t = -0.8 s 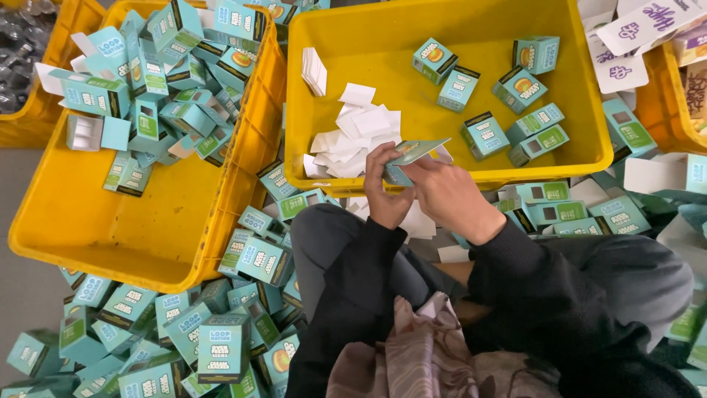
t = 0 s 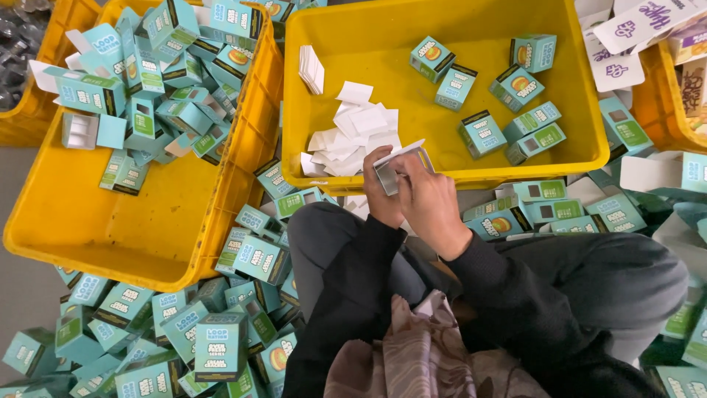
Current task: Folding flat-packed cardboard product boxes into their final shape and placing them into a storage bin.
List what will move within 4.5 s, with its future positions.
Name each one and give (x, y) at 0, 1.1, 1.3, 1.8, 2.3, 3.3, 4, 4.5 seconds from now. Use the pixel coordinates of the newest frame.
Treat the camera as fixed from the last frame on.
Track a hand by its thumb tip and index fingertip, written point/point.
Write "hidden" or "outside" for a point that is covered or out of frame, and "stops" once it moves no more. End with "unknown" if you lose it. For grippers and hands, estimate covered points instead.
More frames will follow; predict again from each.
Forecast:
teal cardboard product box: (398, 168) (441, 188) (444, 195) (445, 199) (443, 184) (441, 183) (433, 182) (439, 186)
left hand: (420, 176)/(389, 155) (454, 194)/(429, 150) (453, 201)/(433, 171) (453, 201)/(434, 173) (460, 209)/(412, 148) (454, 207)/(400, 143) (449, 205)/(393, 145) (453, 208)/(407, 146)
right hand: (403, 180)/(394, 169) (456, 187)/(452, 159) (454, 185)/(453, 178) (456, 186)/(460, 180) (448, 185)/(455, 173) (451, 178)/(444, 160) (442, 186)/(441, 162) (442, 188)/(434, 163)

